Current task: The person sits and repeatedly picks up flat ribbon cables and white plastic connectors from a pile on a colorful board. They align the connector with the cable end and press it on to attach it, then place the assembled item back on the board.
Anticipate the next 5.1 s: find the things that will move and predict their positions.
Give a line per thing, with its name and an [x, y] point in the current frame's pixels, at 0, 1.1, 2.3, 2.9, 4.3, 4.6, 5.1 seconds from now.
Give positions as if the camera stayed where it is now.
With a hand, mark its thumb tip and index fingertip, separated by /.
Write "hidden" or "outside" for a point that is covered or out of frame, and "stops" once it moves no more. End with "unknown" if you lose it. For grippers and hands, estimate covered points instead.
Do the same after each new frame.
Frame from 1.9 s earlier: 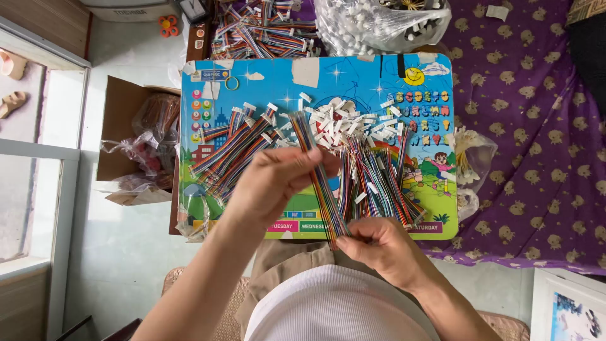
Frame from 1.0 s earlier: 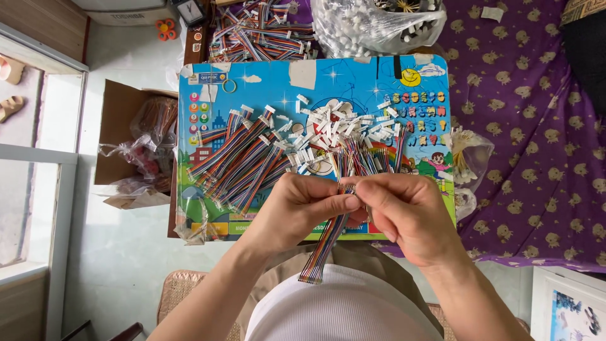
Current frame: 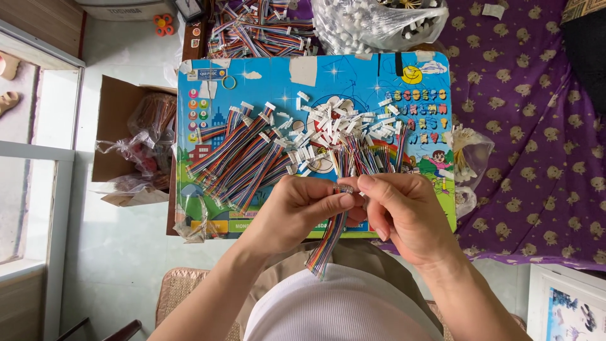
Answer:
multicolored ribbon cable: [332, 230] [320, 205] [302, 231] [298, 231] [292, 230] [292, 229] [291, 224]
white plastic connector: hidden [374, 182] [356, 213] [354, 214] [348, 217] [349, 217] [349, 212]
left hand: [362, 192]/[351, 214] [339, 190]/[348, 191] [344, 227]/[346, 230] [342, 226]/[344, 230] [339, 229]/[338, 232] [341, 228]/[339, 230] [344, 223]/[342, 229]
right hand: [365, 177]/[348, 178] [381, 193]/[360, 164] [366, 218]/[353, 208] [362, 219]/[352, 208] [351, 220]/[344, 211] [352, 217]/[346, 212] [349, 215]/[345, 209]

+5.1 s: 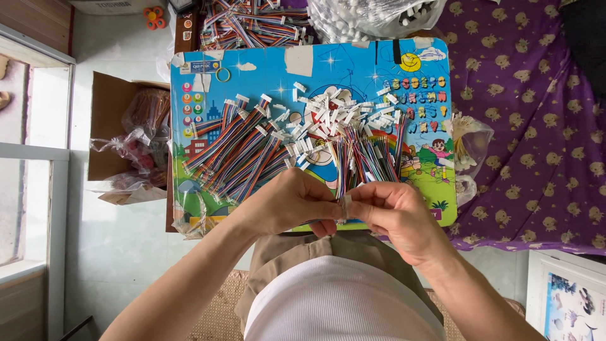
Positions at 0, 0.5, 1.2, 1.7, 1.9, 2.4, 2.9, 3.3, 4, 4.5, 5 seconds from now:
multicolored ribbon cable: [289, 218] [285, 214] [283, 216] [278, 204] [280, 204] [284, 203] [277, 205] [281, 204] [285, 211] [288, 220] [280, 210]
left hand: [343, 215]/[341, 222] [328, 210]/[333, 218] [334, 204]/[337, 222] [329, 202]/[327, 211] [333, 201]/[324, 211] [330, 199]/[326, 208] [332, 203]/[334, 217] [334, 200]/[327, 211] [337, 208]/[325, 211] [329, 195]/[326, 204] [334, 197]/[326, 204]
right hand: [348, 207]/[343, 202] [344, 202]/[342, 200] [341, 207]/[337, 201] [343, 202]/[338, 194] [343, 202]/[338, 193] [344, 200]/[339, 192] [336, 211]/[335, 204] [343, 204]/[341, 196] [344, 202]/[342, 195] [344, 207]/[338, 201] [344, 208]/[338, 203]

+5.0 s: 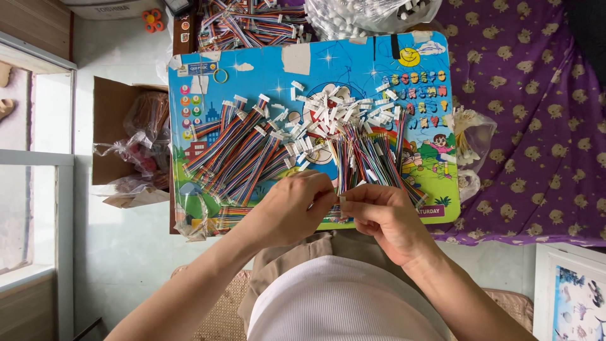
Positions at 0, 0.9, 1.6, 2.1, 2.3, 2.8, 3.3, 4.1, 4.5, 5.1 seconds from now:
multicolored ribbon cable: hidden [391, 169] [372, 144] [348, 148] [338, 166] [343, 204] [339, 214] [335, 189] [324, 192] [315, 216]
left hand: [333, 196]/[325, 203] [333, 180]/[338, 178] [377, 204]/[369, 211] [370, 169]/[364, 186] [330, 133]/[342, 138] [371, 176]/[369, 191] [375, 180]/[367, 201] [365, 177]/[369, 178] [349, 177]/[355, 184] [360, 220]/[361, 225]
right hand: [343, 206]/[338, 201] [414, 192]/[415, 195] [376, 206]/[370, 218] [364, 208]/[371, 232] [363, 223]/[368, 246] [367, 164]/[358, 168] [372, 169]/[362, 165] [369, 158]/[363, 156] [380, 185]/[362, 142] [364, 185]/[357, 174]

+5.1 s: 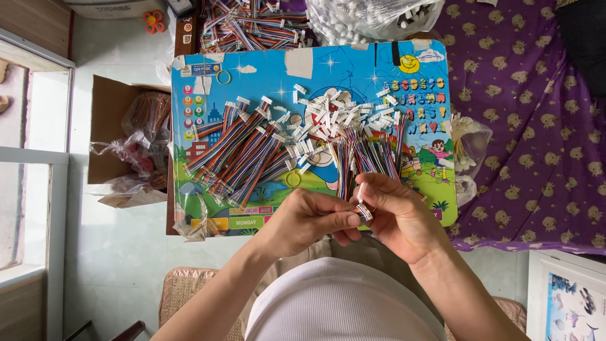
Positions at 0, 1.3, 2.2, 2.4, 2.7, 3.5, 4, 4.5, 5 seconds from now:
multicolored ribbon cable: [317, 218] [304, 229] [301, 226] [300, 227] [301, 226] [298, 227] [295, 221] [288, 222] [278, 214]
white plastic connector: [362, 192] [360, 214] [358, 213] [359, 215] [360, 217] [354, 215] [352, 211] stops
left hand: [361, 223]/[362, 228] [350, 227]/[350, 227] [349, 225]/[349, 225] [347, 228]/[347, 228] [349, 230]/[350, 228] [345, 227]/[348, 225] [343, 220]/[345, 228] [340, 219]/[344, 227] [340, 218]/[339, 228]
right hand: [365, 189]/[358, 178] [370, 214]/[358, 205] [366, 214]/[355, 206] [367, 213]/[355, 206] [366, 217]/[357, 209] [357, 213]/[351, 208] [350, 213]/[348, 206] [348, 220]/[347, 216] [347, 217]/[346, 214]

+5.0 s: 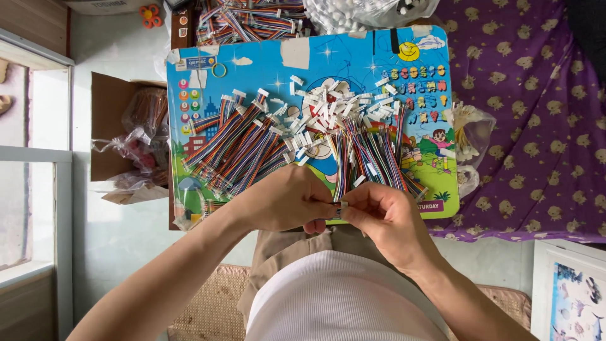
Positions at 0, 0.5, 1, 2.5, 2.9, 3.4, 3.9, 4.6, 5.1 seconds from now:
multicolored ribbon cable: [273, 209] [281, 206] [284, 205] [248, 165] [252, 150] [254, 145] [254, 143] [254, 159] [254, 159]
white plastic connector: [344, 208] [345, 197] [344, 194] [264, 125] [269, 110] [272, 109] [271, 107] [274, 119] [274, 119]
handful of white plastic connectors: hidden hidden [333, 100] [333, 100] [334, 89] [348, 89] [355, 87] [363, 75] [394, 121]
left hand: [335, 212]/[334, 222] [328, 201]/[317, 212] [332, 203]/[323, 215] [254, 138]/[251, 132] [254, 131]/[253, 126] [259, 131]/[258, 128] [259, 134]/[260, 133] [306, 173]/[310, 173] [324, 180]/[327, 183]
right hand: [343, 211]/[341, 208] [345, 201]/[343, 192] [344, 197]/[342, 190] [343, 103]/[328, 81] [333, 96]/[322, 85] [342, 95]/[332, 88] [342, 90]/[351, 88] [343, 66]/[354, 75] [397, 105]/[386, 100]

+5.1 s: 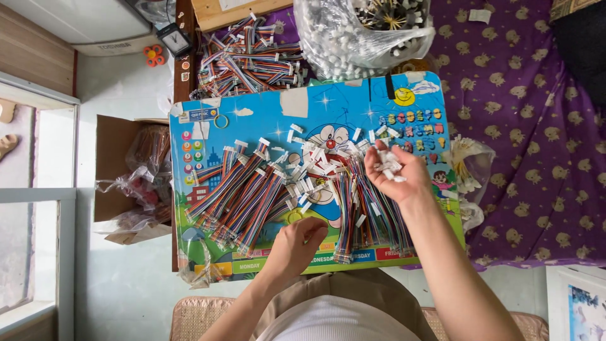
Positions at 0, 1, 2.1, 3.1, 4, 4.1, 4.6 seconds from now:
handful of white plastic connectors: [388, 165] [414, 236] [370, 254] [384, 219] [373, 221] [367, 234] [368, 232]
multicolored ribbon cable: hidden [386, 197] [323, 184] [312, 252] [312, 238] [308, 241] [310, 243]
left hand: [324, 230]/[327, 231] [330, 235]/[334, 231] [335, 214]/[335, 229] [341, 216]/[342, 222] [339, 224]/[342, 229] stops
right hand: [390, 148]/[379, 143] [394, 215]/[391, 222] [331, 237]/[332, 245] [354, 200]/[344, 198] [343, 196]/[337, 204] [342, 197]/[336, 222] [337, 203]/[327, 205]

